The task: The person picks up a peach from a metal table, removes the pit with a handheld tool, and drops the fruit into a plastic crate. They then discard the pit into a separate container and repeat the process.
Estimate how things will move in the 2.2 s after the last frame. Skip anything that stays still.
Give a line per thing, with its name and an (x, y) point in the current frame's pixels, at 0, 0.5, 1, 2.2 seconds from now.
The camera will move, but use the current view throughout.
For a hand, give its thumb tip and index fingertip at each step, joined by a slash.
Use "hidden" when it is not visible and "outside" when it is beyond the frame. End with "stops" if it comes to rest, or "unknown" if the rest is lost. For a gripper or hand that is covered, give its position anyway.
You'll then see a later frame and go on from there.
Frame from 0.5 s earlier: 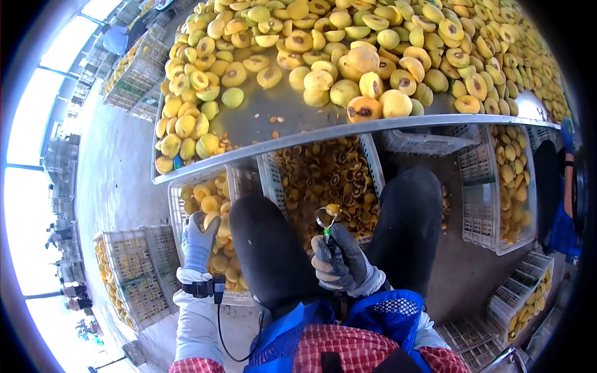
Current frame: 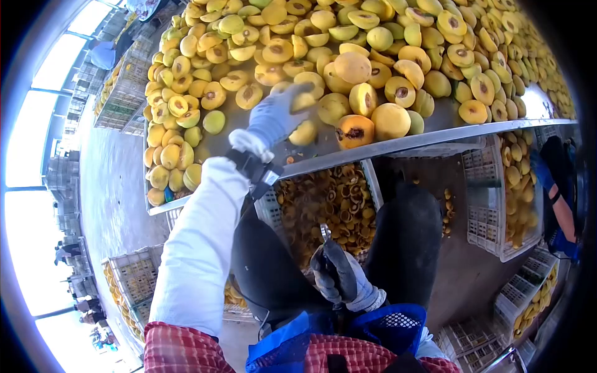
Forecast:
metal pitting tool with green collar: (326, 237) (316, 258) (312, 280) (284, 298)
yellow peach half: (304, 97) (300, 256) (298, 283) (278, 296)
yellow peach half: (303, 132) (291, 127) stops
left hand: (308, 115)/(302, 89) (290, 237)/(302, 223) (296, 260)/(307, 248) (265, 268)/(291, 263)
right hand: (333, 241)/(317, 267) (311, 273)/(314, 250) (305, 293)/(305, 282) (290, 298)/(289, 326)

